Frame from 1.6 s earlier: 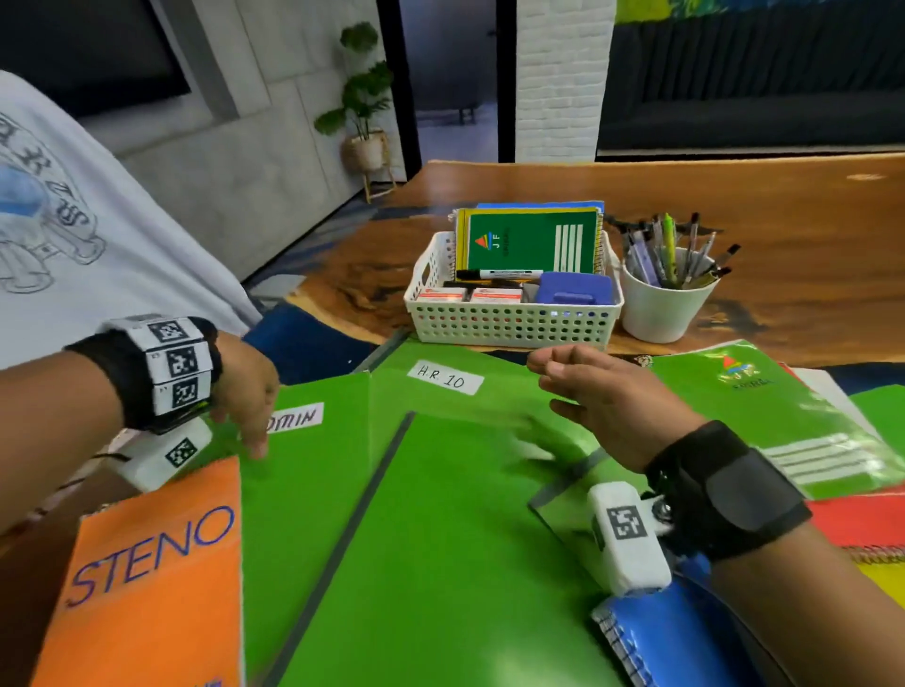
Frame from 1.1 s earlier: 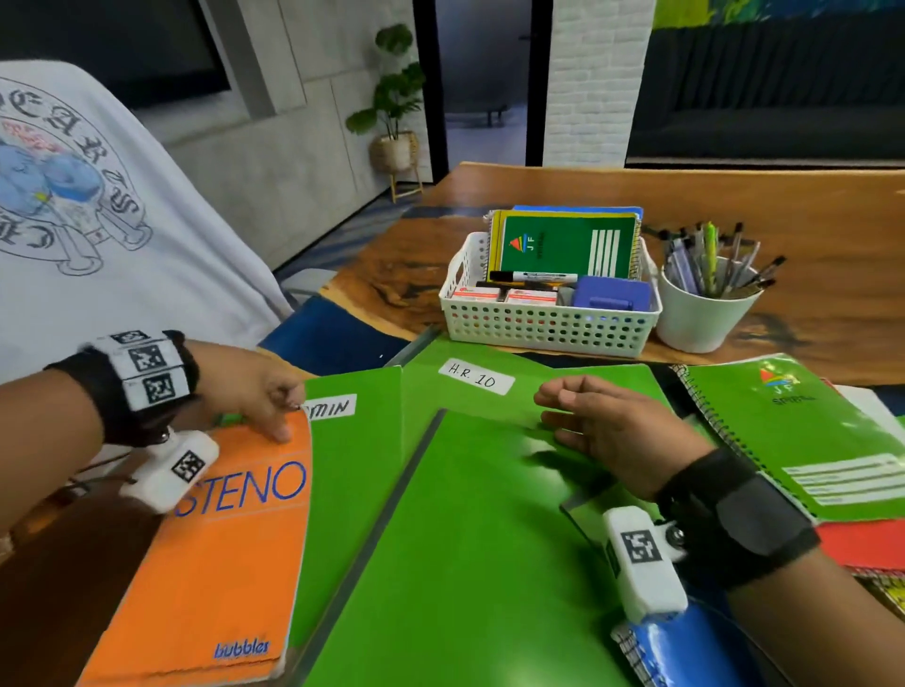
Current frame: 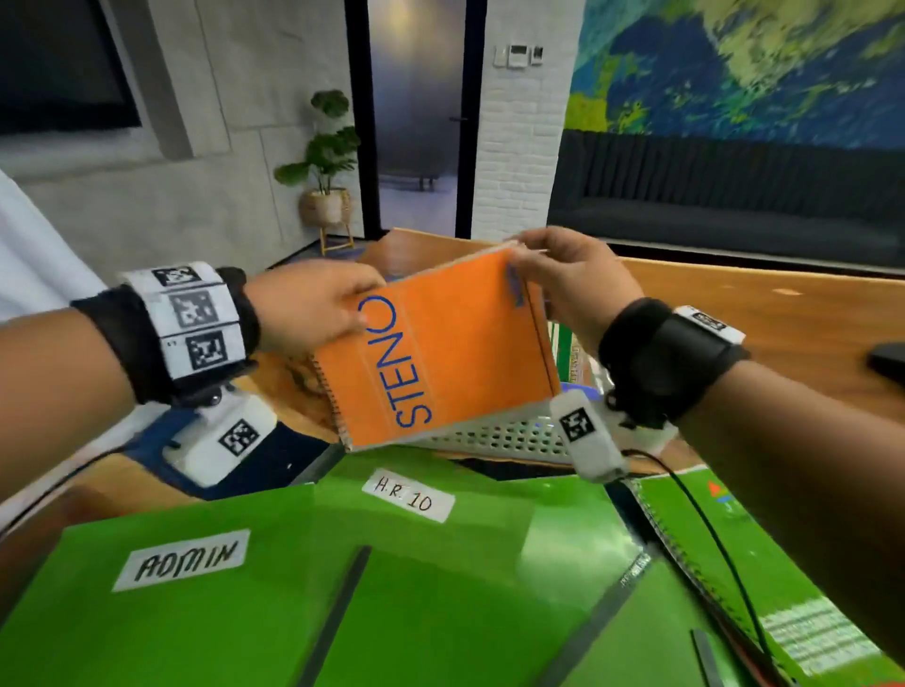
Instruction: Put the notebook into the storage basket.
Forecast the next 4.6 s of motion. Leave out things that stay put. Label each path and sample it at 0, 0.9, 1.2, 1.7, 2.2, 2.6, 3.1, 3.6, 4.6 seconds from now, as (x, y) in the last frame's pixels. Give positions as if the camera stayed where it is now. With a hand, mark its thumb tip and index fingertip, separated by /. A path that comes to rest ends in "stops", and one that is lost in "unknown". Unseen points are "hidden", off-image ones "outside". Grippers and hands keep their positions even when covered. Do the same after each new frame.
orange steno notebook: (438, 347) (493, 248) (509, 290) stops
light green spiral notebook: (756, 574) (756, 574) (756, 574) (767, 585) (664, 533) (478, 327) (374, 205) (459, 210) (476, 215)
dark green notebook: (563, 351) (563, 351) (563, 351) (563, 351) (563, 351) (563, 351) (563, 351) (525, 332) (512, 330)
left hand: (369, 320)/(386, 309) (430, 242)/(460, 223) (456, 263)/(471, 255) (535, 511)/(541, 512) (513, 510)/(517, 519) (444, 402)/(434, 396) (331, 220)/(344, 209) (412, 194)/(428, 183) (438, 176)/(463, 171)
right hand: (512, 255)/(501, 255) (537, 314)/(526, 301) (544, 308)/(531, 290) (666, 503)/(616, 459) (618, 436)/(608, 408) (556, 293)/(570, 290) (547, 312)/(548, 311) (542, 324)/(531, 310) (541, 318)/(533, 317)

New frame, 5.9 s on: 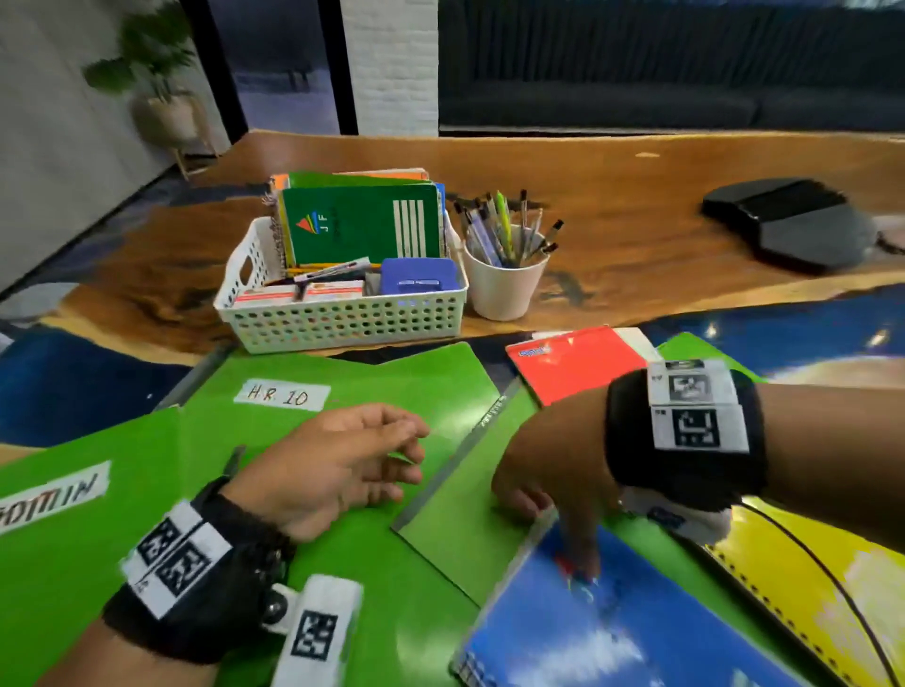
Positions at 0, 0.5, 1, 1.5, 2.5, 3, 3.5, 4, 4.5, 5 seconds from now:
blue spiral notebook: (608, 630) (489, 476) (347, 355) (293, 318) (213, 71) (290, 114) (353, 166) (327, 182) (327, 182) hidden
dark green notebook: (362, 227) (362, 227) (362, 227) (362, 227) (353, 220) (347, 227) (357, 221) (349, 223) (338, 223) (350, 223)
left hand: (410, 432)/(422, 436) (342, 397)/(375, 375) (292, 386)/(296, 343) (209, 293)/(213, 282) (126, 57)/(141, 48) (209, 101)/(226, 86) (304, 187)/(294, 177) (246, 274)/(246, 264) (245, 287)/(233, 238) (241, 287)/(230, 236)
right hand: (583, 576)/(536, 518) (462, 379)/(487, 345) (372, 358)/(356, 326) (255, 226)/(286, 230) (383, 215)/(376, 200) (370, 225)/(347, 205) (394, 219)/(383, 163) (378, 223)/(357, 181) (371, 243)/(358, 200) (367, 232)/(356, 151)

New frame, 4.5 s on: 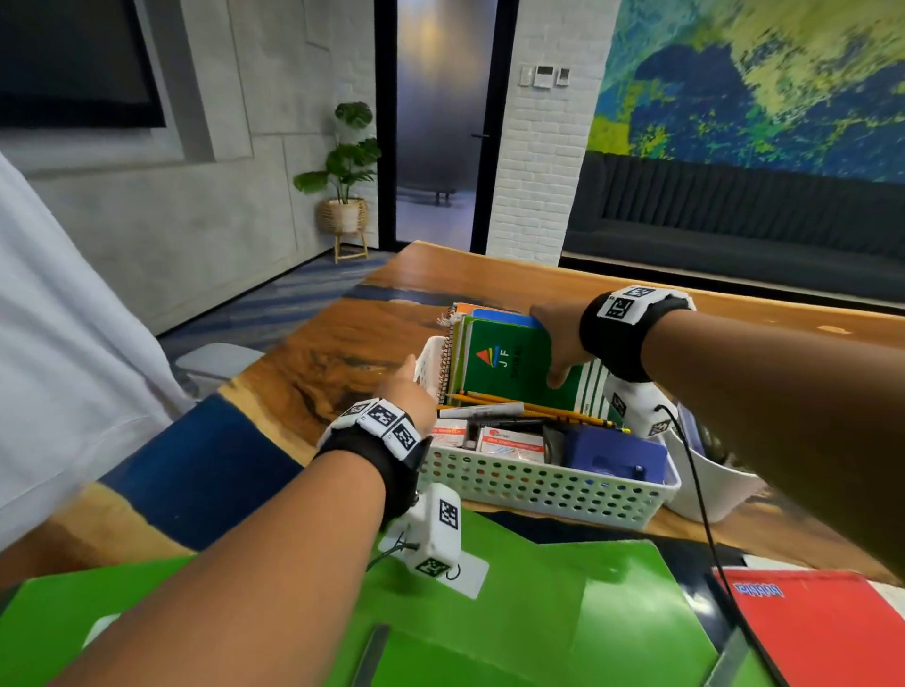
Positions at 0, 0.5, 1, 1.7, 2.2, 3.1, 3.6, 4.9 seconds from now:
red steno notebook: (813, 630) (813, 630) (813, 630) (813, 630) outside (496, 309) (541, 405) (554, 262)
dark green notebook: (530, 368) (547, 373) (564, 368) (615, 376) (615, 376) (615, 376) hidden (551, 376)
left hand: (409, 406)/(408, 353) (405, 405)/(407, 350) (405, 403)/(407, 348) (413, 343)/(373, 357) (623, 579)/(611, 536) (425, 330)/(455, 304) (438, 396)/(468, 405) (501, 226)/(516, 214)
right hand: (551, 390)/(540, 339) (551, 380)/(553, 295) (583, 348)/(581, 321) (749, 570)/(706, 527) (757, 648)/(738, 565) (660, 292)/(581, 357) (572, 391)/(599, 370) (578, 364)/(569, 335)

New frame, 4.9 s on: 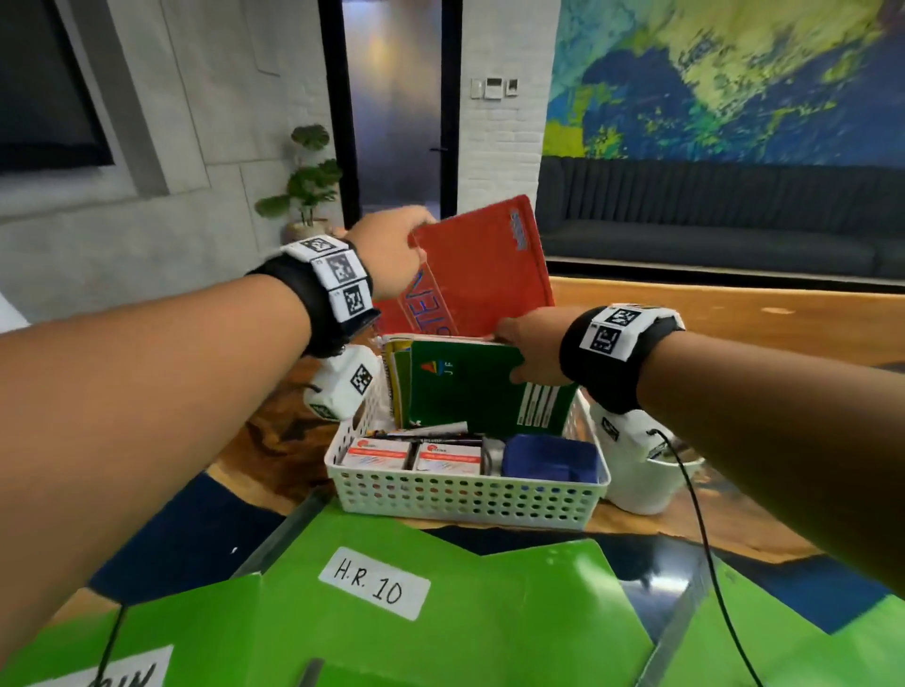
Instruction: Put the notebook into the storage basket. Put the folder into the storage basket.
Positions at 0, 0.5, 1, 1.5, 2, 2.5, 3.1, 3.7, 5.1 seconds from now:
red steno notebook: (474, 276) (480, 317) stops
yellow spiral notebook: outside outside outside outside outside (499, 510) (258, 381) (257, 339) hidden
dark green notebook: (488, 387) (491, 378) (510, 385) (510, 385) (510, 385) (510, 385) (510, 385) (489, 381) (512, 393)
left hand: (420, 245)/(436, 232) (461, 291)/(435, 309) (461, 401)/(468, 406) (464, 628)/(489, 601) (470, 629)/(490, 595) (387, 590)/(474, 570) (247, 425)/(251, 388) (249, 383)/(254, 357) (481, 482)/(496, 479)
right hand: (512, 372)/(504, 344) (517, 371)/(545, 337) (525, 390)/(540, 375) outside outside/(801, 683) (615, 495)/(608, 477) (533, 346)/(539, 325) (534, 354)/(515, 329) (578, 413)/(586, 400)

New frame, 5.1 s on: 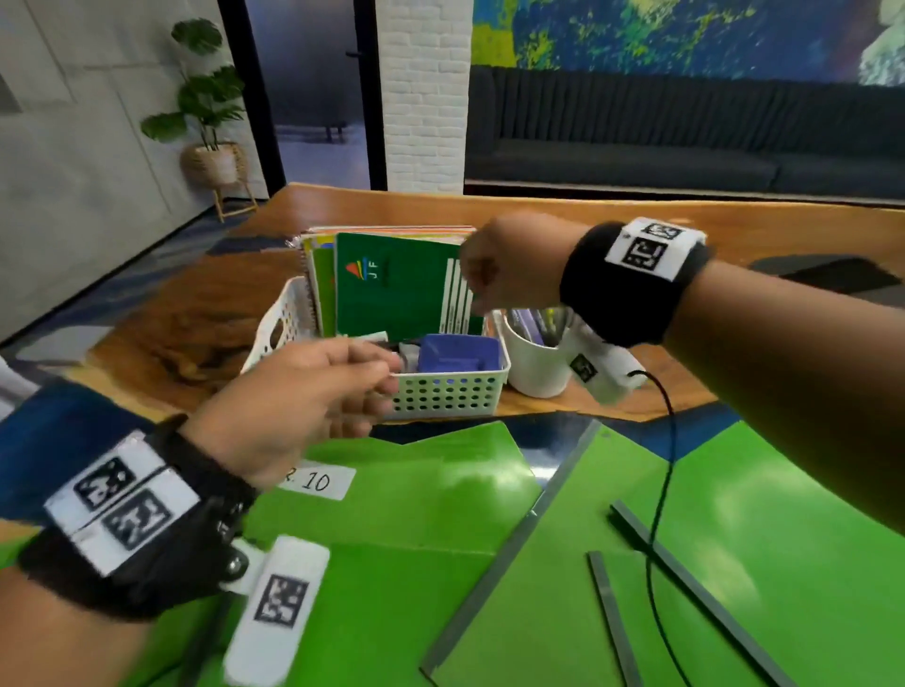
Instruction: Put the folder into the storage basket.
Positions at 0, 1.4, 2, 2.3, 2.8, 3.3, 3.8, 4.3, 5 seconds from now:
plain green folder: (792, 559) (31, 259) outside (368, 134) (419, 174) (402, 193) (387, 183) stops
green folder labeled ADMIN: (163, 644) (163, 644) (163, 644) (163, 644) (163, 644) (163, 644) (163, 644) outside (55, 222)
left hand: (384, 369)/(399, 367) (39, 438)/(18, 427) (79, 157)/(66, 122) (270, 200)/(281, 176) (313, 218)/(328, 210) (311, 248)/(320, 245) (283, 268)/(272, 274) (86, 594)/(136, 484) (7, 72)/(36, 38)
right hand: (477, 308)/(483, 295) (481, 179)/(528, 114) (421, 273)/(416, 235) (424, 274)/(424, 250) (420, 288)/(424, 250) (422, 280)/(424, 243) stops

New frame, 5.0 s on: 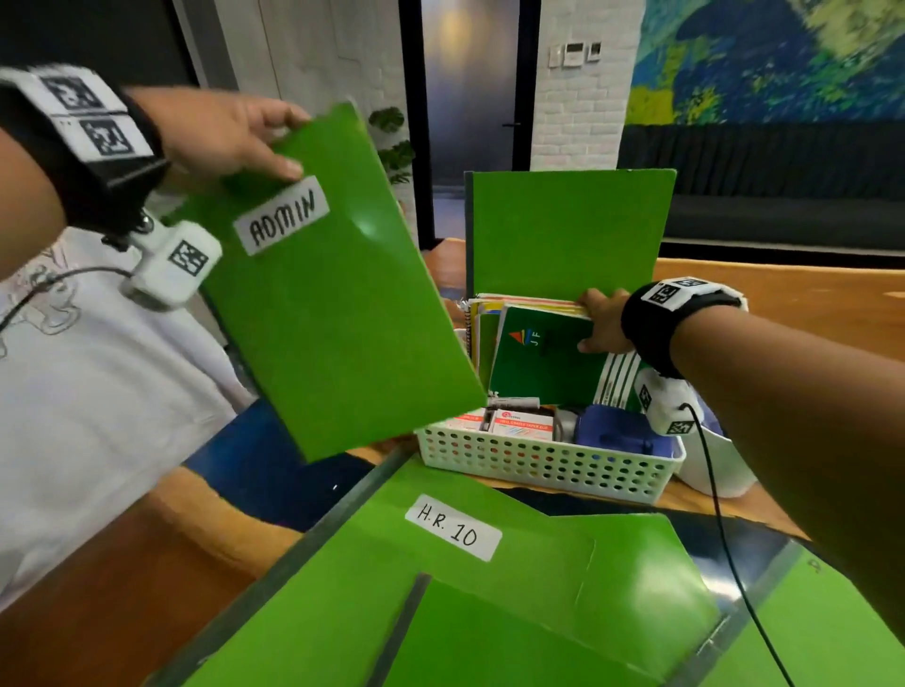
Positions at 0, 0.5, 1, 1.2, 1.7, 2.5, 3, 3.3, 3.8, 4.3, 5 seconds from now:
dark green notebook: (563, 360) (558, 361) (558, 362) (558, 361) (561, 360) (560, 358) (592, 363) (559, 363) stops
green folder labeled ADMIN: (332, 290) (534, 132) (575, 231) (575, 230) (596, 268) (596, 268) (596, 268) (596, 268) (596, 268) (596, 268) hidden
plain green folder: (495, 644) (495, 644) (495, 644) (495, 644) (495, 644) outside (431, 301) (482, 109) (578, 221) (556, 237) (577, 258)
left hand: (308, 176)/(328, 151) (478, 16)/outside (574, 145)/(611, 93) (577, 150)/(631, 104) (585, 236)/(610, 165) (442, 670)/(487, 586) (346, 235)/(350, 207) (248, 75)/(244, 43) (509, 134)/(534, 98) (485, 162)/(507, 128) (508, 277)/(489, 208)
right hand: (579, 347)/(585, 303) (579, 349)/(586, 306) (567, 354)/(581, 313) (565, 353)/(579, 312) (578, 347)/(587, 304) (578, 348)/(586, 299) (597, 353)/(587, 309) (590, 356)/(580, 313) (584, 343)/(578, 315) (595, 357)/(578, 317) (603, 355)/(583, 309)

